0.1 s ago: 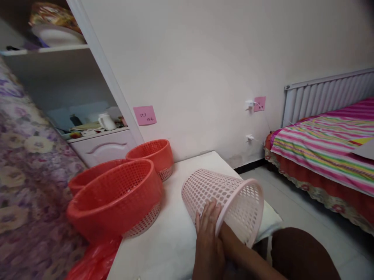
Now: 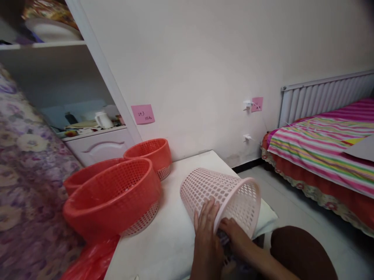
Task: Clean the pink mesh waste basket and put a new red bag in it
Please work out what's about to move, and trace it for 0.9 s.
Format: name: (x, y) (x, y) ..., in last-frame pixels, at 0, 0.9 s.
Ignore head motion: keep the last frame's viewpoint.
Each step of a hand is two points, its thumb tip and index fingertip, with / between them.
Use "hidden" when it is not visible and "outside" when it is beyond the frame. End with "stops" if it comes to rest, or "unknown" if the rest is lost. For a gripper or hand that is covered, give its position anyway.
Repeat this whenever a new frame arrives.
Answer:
pink mesh waste basket: (219, 205) (217, 214)
dark gray cleaning cloth: (225, 240) (245, 239)
right hand: (231, 234)/(216, 224) (257, 253)/(245, 231)

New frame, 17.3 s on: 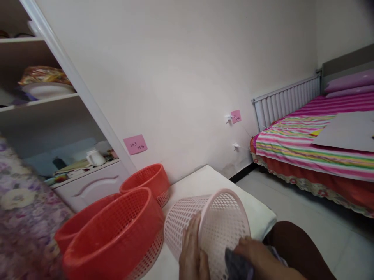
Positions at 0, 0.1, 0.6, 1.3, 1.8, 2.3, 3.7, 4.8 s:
pink mesh waste basket: (207, 227) (209, 233) (190, 230) (188, 223) (186, 224) (187, 225) (200, 247) (200, 247)
dark gray cleaning cloth: (241, 264) (252, 231) (268, 220) (256, 217) (254, 217) (254, 216) (252, 223) (252, 223)
left hand: (197, 246)/(196, 219) (182, 240)/(178, 217) (159, 251)/(145, 227) (163, 233)/(153, 211) (160, 227)/(151, 214) (156, 227)/(148, 217) outside outside
right hand: (243, 272)/(232, 260) (254, 238)/(245, 224) (263, 203)/(261, 205) (254, 207)/(250, 198) (270, 226)/(266, 216) (273, 231)/(265, 218) outside outside

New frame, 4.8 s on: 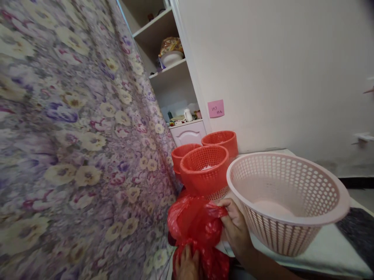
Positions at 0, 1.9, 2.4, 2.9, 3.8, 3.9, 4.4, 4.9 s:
red plastic bag: (199, 233) hidden (165, 257) (223, 183) (269, 172) (270, 176) (273, 183) (275, 178)

